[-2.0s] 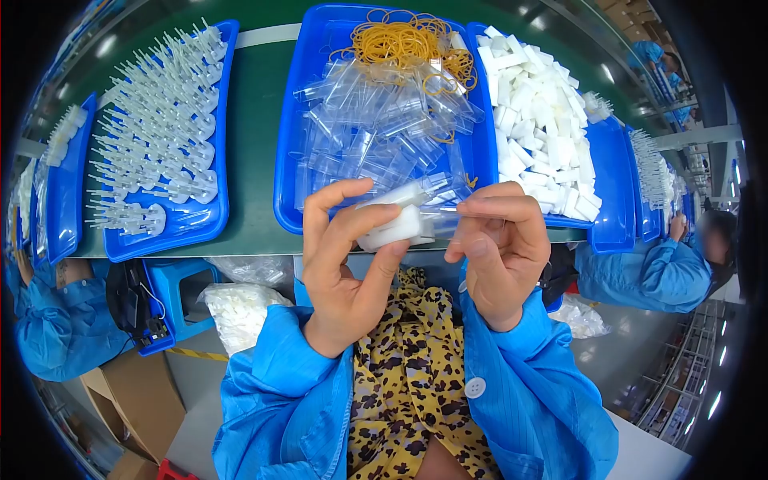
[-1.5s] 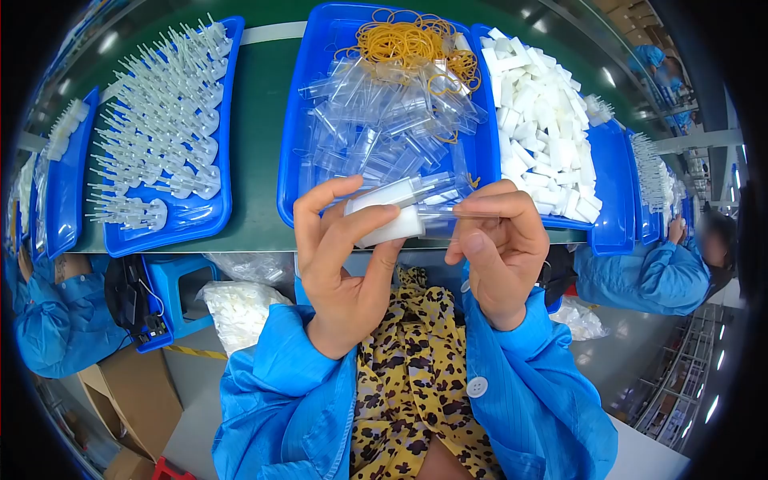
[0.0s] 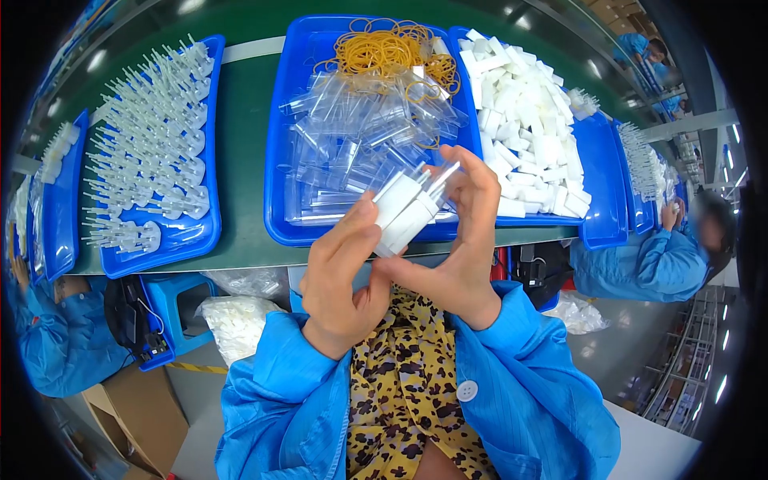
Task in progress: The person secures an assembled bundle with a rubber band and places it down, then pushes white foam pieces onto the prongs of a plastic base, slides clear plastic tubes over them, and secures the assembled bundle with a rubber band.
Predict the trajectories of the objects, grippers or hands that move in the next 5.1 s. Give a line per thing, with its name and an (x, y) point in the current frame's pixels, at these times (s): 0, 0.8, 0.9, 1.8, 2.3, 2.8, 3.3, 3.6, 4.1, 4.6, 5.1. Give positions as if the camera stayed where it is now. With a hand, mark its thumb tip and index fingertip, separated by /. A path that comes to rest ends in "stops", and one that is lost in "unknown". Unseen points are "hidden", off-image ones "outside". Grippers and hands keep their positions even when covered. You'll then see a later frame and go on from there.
pronged plastic base with white foam pieces: (403, 211) (410, 221) (408, 220) (413, 219) (413, 220) (416, 224) (394, 215) (381, 214) (346, 224) (314, 219) (335, 223)
clear plastic tube: (433, 192) (422, 221) (416, 222) hidden hidden hidden hidden hidden hidden hidden hidden
left hand: (383, 249)/(372, 222) (401, 264)/(360, 222) (403, 267)/(354, 227) (417, 267)/(383, 215) (421, 270)/(381, 185) (418, 272)/(384, 183) (352, 219)/(371, 180) (389, 260)/(375, 200) (363, 249)/(330, 204) (330, 241)/(294, 205) (347, 247)/(314, 211)
right hand: (377, 260)/(455, 153) (391, 254)/(444, 181) (389, 255)/(440, 183) (404, 265)/(419, 156) (423, 260)/(410, 169) (416, 271)/(422, 176) (394, 254)/(443, 153) (396, 252)/(415, 159) (396, 186)/(402, 153) (384, 190)/(387, 167) (471, 179)/(475, 143)

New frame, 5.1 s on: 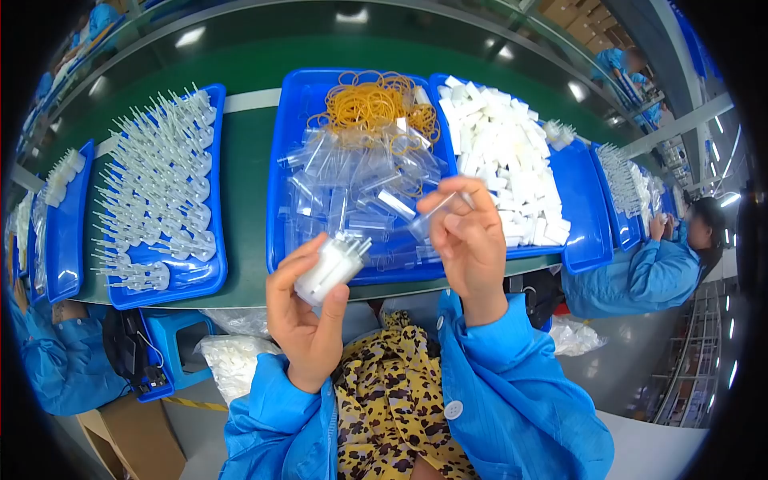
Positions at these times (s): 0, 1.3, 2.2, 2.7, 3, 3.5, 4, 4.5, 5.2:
pronged plastic base with white foam pieces: (331, 268) (347, 270) (350, 275) (354, 278) (356, 278) (352, 273) (375, 263) (375, 266) (389, 276)
clear plastic tube: (439, 216) (404, 286) (408, 266) (410, 269) (408, 264) (402, 258) (403, 227) (392, 241) (397, 270)
left hand: (342, 288)/(314, 257) (357, 282)/(344, 259) (366, 289)/(352, 261) (368, 291)/(357, 266) (371, 292)/(361, 268) (368, 289)/(359, 267) (373, 293)/(346, 248) (383, 290)/(327, 251) (394, 323)/(371, 239)
right hand: (446, 225)/(449, 193) (408, 293)/(385, 255) (410, 276)/(407, 237) (412, 275)/(408, 245) (409, 275)/(409, 246) (398, 263)/(397, 224) (359, 299)/(423, 192) (368, 290)/(412, 211) (396, 312)/(389, 231)

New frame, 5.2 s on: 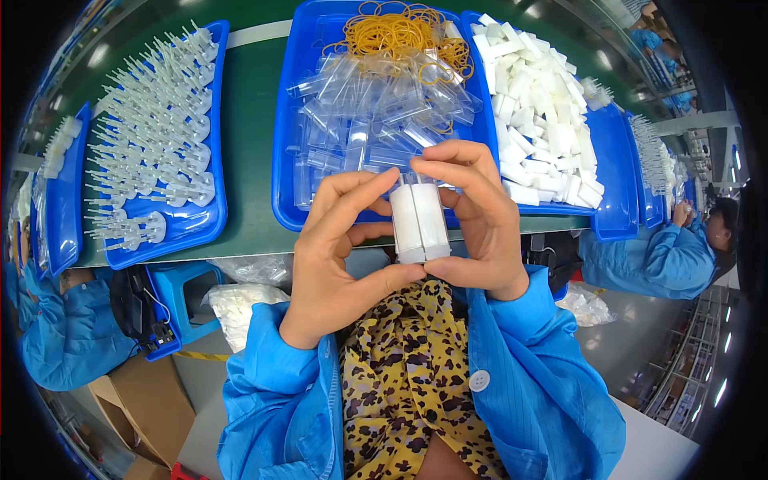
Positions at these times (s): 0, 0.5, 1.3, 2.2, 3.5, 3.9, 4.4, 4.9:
pronged plastic base with white foam pieces: (419, 221) (418, 224) (358, 198) (375, 199) (373, 212) (394, 219) (400, 196) (383, 205)
clear plastic tube: hidden hidden (412, 165) (484, 166) (475, 252) (460, 248) (479, 170) hidden
left hand: (420, 277)/(398, 174) (412, 267)/(407, 174) (376, 231)/(341, 158) (367, 229)/(367, 181) (392, 237)/(361, 184) (409, 249)/(364, 199) (378, 198)/(394, 163) (373, 227)/(368, 171)
right hand: (424, 265)/(422, 164) (422, 266)/(416, 174) (432, 175)/(432, 160) (498, 175)/(494, 155) (453, 256)/(440, 228) (438, 248)/(433, 206) (493, 172)/(500, 146) (473, 37)/(469, 33)

